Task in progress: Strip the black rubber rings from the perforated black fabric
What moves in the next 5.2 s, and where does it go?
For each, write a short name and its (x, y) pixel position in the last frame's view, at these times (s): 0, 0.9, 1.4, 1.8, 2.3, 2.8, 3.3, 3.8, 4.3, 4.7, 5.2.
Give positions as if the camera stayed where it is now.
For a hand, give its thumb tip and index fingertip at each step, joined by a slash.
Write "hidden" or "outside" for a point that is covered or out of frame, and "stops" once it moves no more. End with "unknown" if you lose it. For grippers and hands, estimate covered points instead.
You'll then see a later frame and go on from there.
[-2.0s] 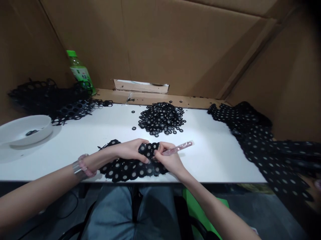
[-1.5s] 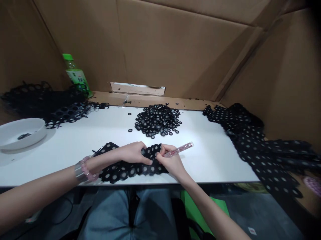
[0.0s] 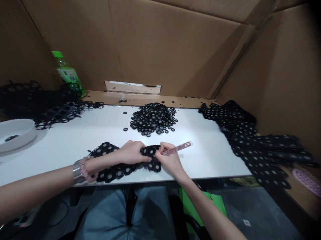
black perforated sheet of rubber rings: (126, 165) (125, 166) (122, 162) (124, 162) (189, 151) (152, 163) (149, 161) (147, 159) (147, 159) (148, 161) (150, 161)
pink patterned tweezers: (176, 149) (169, 154) (190, 153) (205, 161) outside (229, 161) (142, 141) (140, 141) (142, 140) (143, 142) (139, 149)
left hand: (152, 160)/(142, 159) (150, 158)/(150, 157) (149, 143)/(145, 135) (155, 151)/(158, 150) (229, 100)/(223, 103) (126, 156)/(125, 150) (116, 152)/(115, 150) (115, 153)/(116, 148) (113, 150)/(113, 142) (108, 161)/(113, 149) (112, 160)/(111, 149)
right hand: (158, 153)/(163, 155) (154, 153)/(160, 158) (171, 143)/(175, 150) (183, 145)/(188, 154) (317, 164)/outside (189, 134)/(196, 150) (121, 141)/(129, 146) (121, 145)/(126, 149) (123, 143)/(129, 147) (122, 141)/(129, 147) (120, 152)/(125, 157)

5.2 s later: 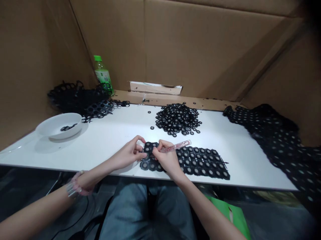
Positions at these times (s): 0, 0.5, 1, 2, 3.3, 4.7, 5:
pink patterned tweezers: (174, 147) (165, 152) (183, 146) (182, 146) (187, 147) (192, 147) (193, 148)
left hand: (148, 155)/(145, 145) (147, 153)/(139, 145) (153, 153)/(150, 143) (151, 154)/(147, 140) (155, 153)/(150, 140) (158, 153)/(155, 139) (161, 155)/(156, 137)
right hand: (155, 149)/(161, 153) (151, 152)/(157, 157) (162, 146)/(170, 151) (162, 142)/(169, 148) (167, 144)/(175, 150) (174, 143)/(183, 149) (172, 148)/(180, 152)

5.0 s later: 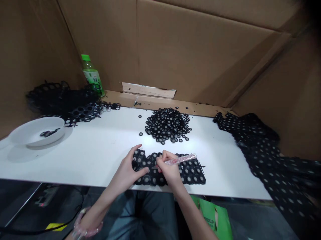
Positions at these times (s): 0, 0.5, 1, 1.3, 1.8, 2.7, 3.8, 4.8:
black perforated sheet of rubber rings: (169, 169) (169, 168) (169, 168) (162, 170) (160, 174) (162, 172) stops
pink patterned tweezers: (177, 160) (176, 160) (179, 159) (183, 159) (181, 160) (182, 161) (189, 162) (182, 168)
left hand: (145, 166)/(142, 146) (145, 165)/(142, 149) (146, 166)/(143, 150) (140, 159)/(138, 145) (155, 174)/(149, 165) (156, 172)/(156, 160) (160, 168)/(159, 159) (160, 171)/(165, 163)
right hand: (156, 159)/(164, 164) (156, 161)/(162, 166) (158, 159)/(165, 164) (162, 158)/(169, 164) (162, 160)/(169, 165) (163, 163)/(170, 167) (169, 159)/(176, 165) (167, 165)/(173, 171)

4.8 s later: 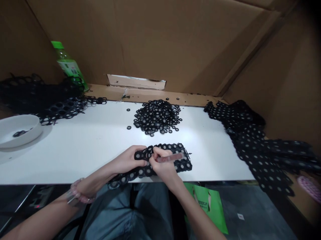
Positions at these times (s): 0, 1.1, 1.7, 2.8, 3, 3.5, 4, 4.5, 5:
black perforated sheet of rubber rings: (149, 164) (156, 160) (154, 160) (152, 155) (153, 154) (153, 154) (151, 154) (148, 165) (147, 168)
pink patterned tweezers: (169, 158) (185, 154) (178, 157) (190, 154) (188, 153) (186, 153) (186, 153) (194, 154) (193, 153)
left hand: (147, 162)/(152, 154) (157, 159)/(157, 152) (158, 159)/(159, 151) (154, 160)/(157, 162) (153, 160)/(157, 162) (155, 159)/(159, 161) (153, 162)/(156, 163) (166, 157)/(157, 144) (165, 158)/(160, 156)
right hand: (154, 156)/(160, 161) (165, 153)/(171, 157) (162, 155)/(168, 159) (172, 153)/(177, 156) (170, 154)/(175, 157) (168, 154)/(174, 157) (167, 152)/(173, 158) (173, 150)/(181, 156) (172, 151)/(181, 156)

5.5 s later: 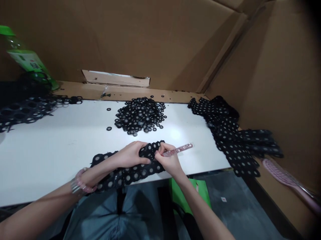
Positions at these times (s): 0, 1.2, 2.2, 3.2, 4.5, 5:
black perforated sheet of rubber rings: (129, 171) (130, 170) (131, 172) (131, 173) (130, 174) (161, 156)
pink patterned tweezers: (176, 151) (182, 153) (177, 157) (184, 152) (181, 155) (237, 167)
left hand: (150, 161)/(149, 155) (156, 160)/(146, 154) (156, 157)/(151, 159) (160, 164)/(157, 146) (158, 159)/(158, 146) (172, 122)/(163, 118)
right hand: (157, 153)/(164, 157) (162, 152)/(169, 158) (160, 152)/(167, 160) (167, 151)/(173, 156) (163, 153)/(170, 160) (220, 154)/(223, 167)

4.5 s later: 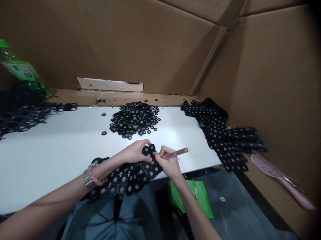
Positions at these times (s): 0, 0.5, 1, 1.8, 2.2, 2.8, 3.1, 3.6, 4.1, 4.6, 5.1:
black perforated sheet of rubber rings: (125, 175) (153, 155) (166, 166) (148, 161) (148, 158) stops
pink patterned tweezers: (173, 154) (218, 160) (212, 147) (139, 143) (138, 144) (133, 150) (140, 138) (140, 139) (138, 139) (144, 138) (145, 138)
left hand: (152, 159)/(153, 147) (161, 123)/(154, 120) (132, 113)/(143, 119) (117, 158)/(114, 155) (113, 156)/(107, 149) (113, 157)/(103, 149) (110, 150)/(110, 151) (116, 150)/(115, 149) (115, 149)/(110, 144) (116, 147)/(119, 144) (122, 148)/(119, 153)
right hand: (156, 153)/(163, 159) (203, 149)/(208, 161) (199, 160)/(205, 156) (121, 141)/(129, 145) (120, 146)/(128, 149) (118, 150)/(124, 155) (122, 138)/(131, 141) (124, 141)/(130, 143) (122, 143)/(126, 145) (128, 136)/(136, 140) (130, 142)/(133, 145)

